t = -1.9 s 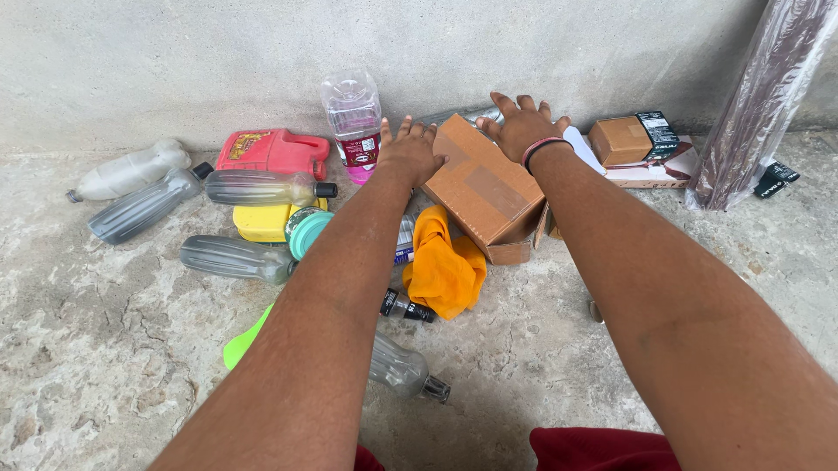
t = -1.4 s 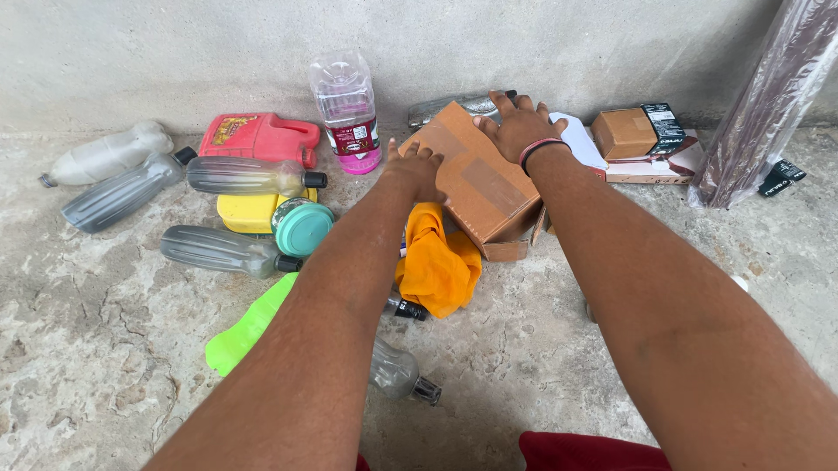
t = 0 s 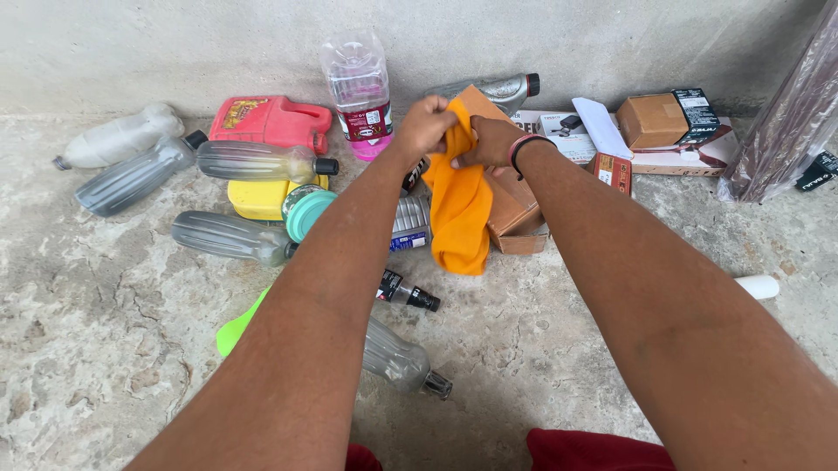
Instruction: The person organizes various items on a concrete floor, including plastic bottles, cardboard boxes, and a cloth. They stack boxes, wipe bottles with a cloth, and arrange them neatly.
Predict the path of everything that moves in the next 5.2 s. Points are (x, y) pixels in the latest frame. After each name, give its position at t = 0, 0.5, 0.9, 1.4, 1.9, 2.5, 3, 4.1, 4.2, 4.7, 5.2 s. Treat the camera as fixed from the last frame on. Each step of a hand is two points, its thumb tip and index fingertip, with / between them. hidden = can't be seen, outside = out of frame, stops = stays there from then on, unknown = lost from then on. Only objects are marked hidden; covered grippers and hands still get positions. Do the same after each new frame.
orange cloth: (460, 196) (477, 134) (486, 80) (478, 117) (522, 83) (478, 83) (437, 80) (500, 124) (489, 153) (426, 230) (411, 237)
grey ribbed plastic bottle: (393, 356) (393, 356) (393, 356) (393, 356) (393, 356) (393, 356) (393, 356) (393, 356) (393, 356) (378, 356) (382, 283)
left hand: (453, 117)/(454, 117) (495, 133)/(481, 100) (429, 94)/(428, 83) (458, 66)/(462, 58) (499, 103)/(487, 100) (450, 55)/(486, 88) (422, 52)/(408, 68) (484, 134)/(488, 124) (443, 192)/(448, 175) (320, 351)/(369, 302) (375, 314)/(368, 254)
right hand: (459, 166)/(473, 139) (512, 48)/(501, 46) (555, 74)/(592, 49) (463, 159)/(487, 64) (542, 96)/(557, 34) (485, 75)/outside (466, 90)/(479, 41) (505, 148)/(494, 112) (512, 169)/(489, 144) (450, 235)/(426, 221) (435, 241)/(414, 229)

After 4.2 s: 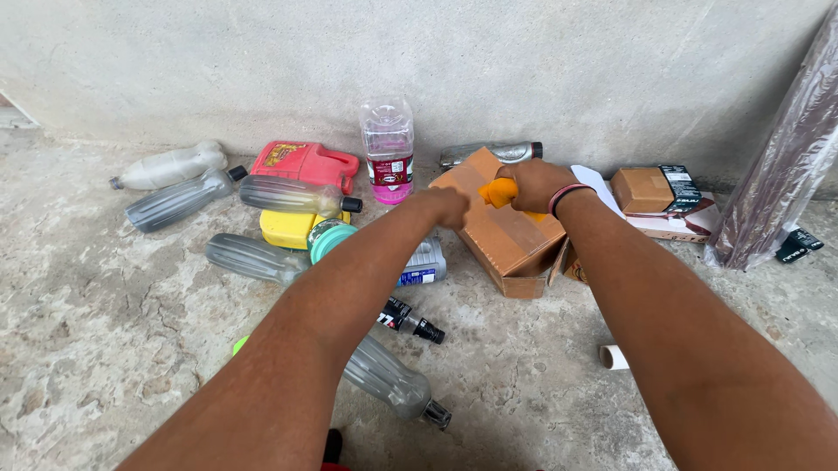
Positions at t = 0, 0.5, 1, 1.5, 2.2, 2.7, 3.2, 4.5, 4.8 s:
orange cloth: (500, 192) (427, 259) (409, 267) (480, 192) (591, 148) (588, 199) (603, 221) (417, 219) (420, 235)
grey ribbed plastic bottle: (386, 375) (374, 377) (383, 307) (395, 204) (384, 213) stops
left hand: (457, 226)/(462, 213) (333, 366)/(381, 325) (388, 333)/(385, 278) (405, 184)/(378, 142) (397, 95)/(408, 62) (482, 236)/(500, 199) (574, 252)/(577, 215) (405, 245)/(408, 231) (419, 239)/(415, 208)
right hand: (519, 208)/(500, 187) (463, 261)/(442, 249) (449, 266)/(431, 255) (512, 197)/(492, 177) (588, 173)/(579, 145) (595, 215)/(591, 190) (606, 235)/(602, 215) (527, 218)/(531, 189) (535, 216)/(543, 182)

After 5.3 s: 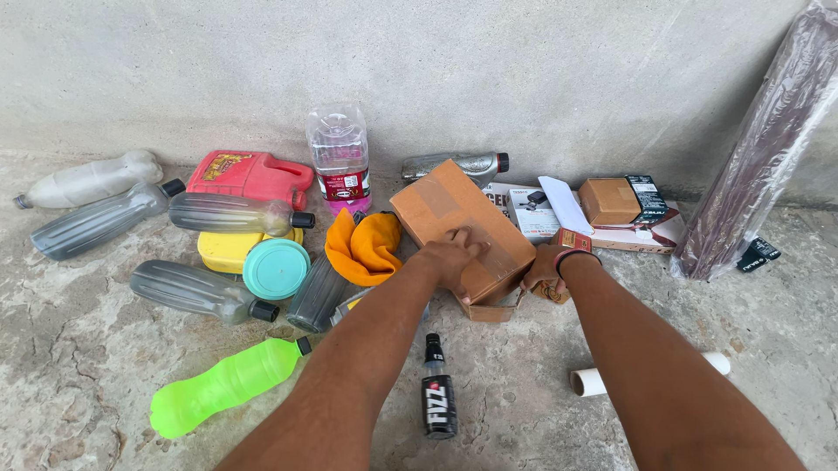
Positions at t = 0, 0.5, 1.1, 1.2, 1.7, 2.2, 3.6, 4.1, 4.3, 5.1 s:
large brown cardboard box: (463, 233) (459, 236) (487, 250) (504, 264) (519, 276) (506, 268) (512, 242) (512, 250) (516, 251) (516, 263)
left hand: (462, 305)/(486, 244) (478, 319)/(494, 247) (491, 228)/(517, 181) (498, 232)/(520, 173) (508, 229)/(508, 186) (455, 222)/(459, 185) (308, 396)/(309, 394) (315, 404)/(312, 397) (301, 413)/(306, 411) (316, 392)/(317, 387)
right hand: (522, 290)/(539, 265) (538, 264)/(542, 271) (546, 183)/(542, 159) (550, 170)/(551, 139) (580, 162)/(591, 131) (583, 200)/(585, 162) (598, 195)/(612, 190) (601, 199)/(620, 198) (586, 195)/(608, 197) (593, 214)/(601, 182)

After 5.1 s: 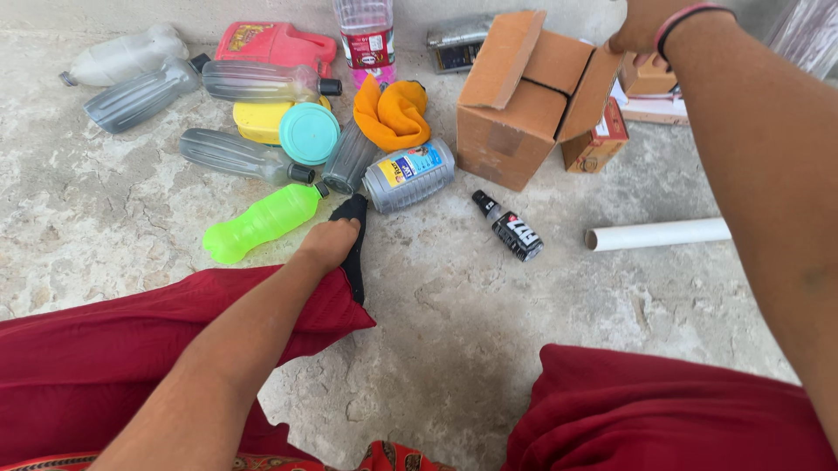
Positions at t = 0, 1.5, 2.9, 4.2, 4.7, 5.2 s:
large brown cardboard box: (528, 101) (511, 106) (531, 118) (556, 139) (543, 174) (552, 172)
left hand: (346, 235)/(347, 232) (509, 85)/(518, 44) (567, 119)/(510, 82) (503, 134)/(482, 152) (501, 162)/(481, 144) (487, 174)/(482, 139)
right hand: (611, 53)/(624, 20) (561, 48)/(577, 32) (530, 69)/(575, 54) (605, 113)/(636, 108) (594, 164)/(607, 181) (596, 156)/(630, 161)

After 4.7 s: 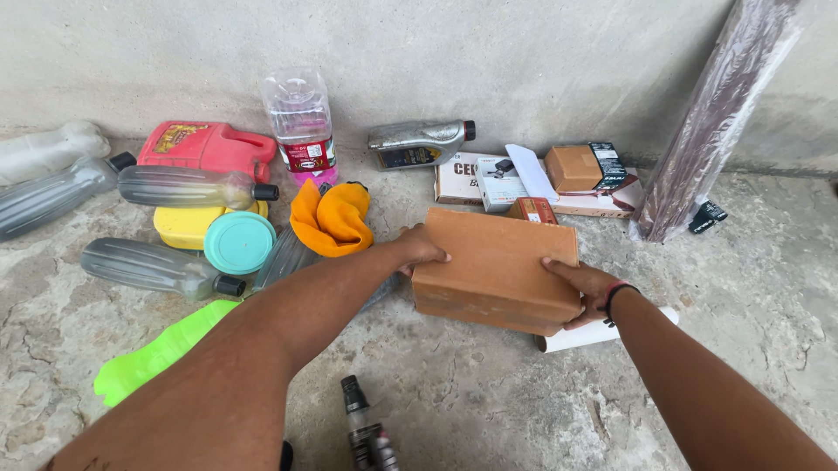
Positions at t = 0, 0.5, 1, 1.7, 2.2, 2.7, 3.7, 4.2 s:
large brown cardboard box: (496, 270) (505, 266) (498, 260) (498, 260) (498, 260) (498, 260) (496, 248) (504, 258)
small red and brown printed box: (532, 212) (532, 212) (532, 212) (532, 212) (532, 212) (532, 212) (513, 143) (580, 147)
small black Fizz bottle: (368, 434) (368, 434) (315, 448) (375, 220) (395, 187) (403, 207) stops
left hand: (452, 258)/(431, 236) (439, 271)/(432, 233) (300, 391)/(321, 390) (364, 210)/(353, 193) (395, 184)/(386, 172) (466, 201)/(456, 188) (499, 218)/(485, 208) (476, 220)/(461, 201)
right hand: (545, 260)/(558, 271) (545, 248)/(577, 249) (556, 215)/(577, 174) (564, 220)/(586, 190) (556, 218)/(576, 205) (531, 212)/(561, 205) (521, 218)/(545, 213) (606, 176)/(612, 190)

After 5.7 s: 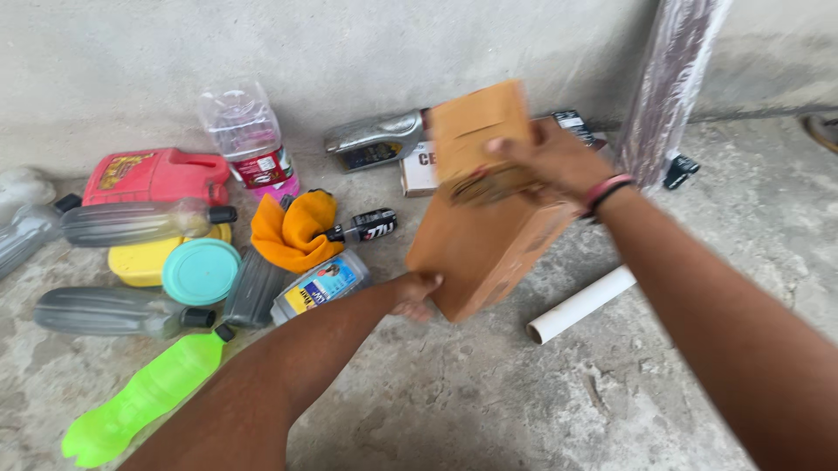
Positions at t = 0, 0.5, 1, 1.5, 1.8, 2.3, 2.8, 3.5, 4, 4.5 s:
large brown cardboard box: (487, 245) (481, 260) (490, 255) (485, 272) (487, 269) (483, 274) (499, 255) (504, 246) stops
small red and brown printed box: (482, 141) (431, 141) outside (481, 190) (485, 187) (510, 199) (512, 170) (535, 182) (513, 176) (560, 114)
left hand: (442, 275)/(436, 277) (416, 140)/(419, 141) (476, 207)/(475, 183) (427, 194)/(437, 199) (426, 178)/(434, 162) (439, 201)/(411, 199) (463, 131)/(469, 165) (470, 114)/(444, 131) (460, 162)/(448, 167) (509, 102)/(500, 111)
right hand: (494, 150)/(529, 141) (478, 110)/(472, 122) outside/(575, 24) (514, 182)/(530, 161) (494, 156)/(511, 138) (522, 144)/(533, 143) (536, 144)/(542, 175) (600, 53)/(626, 55) (478, 144)/(524, 117) (602, 58)/(549, 92)

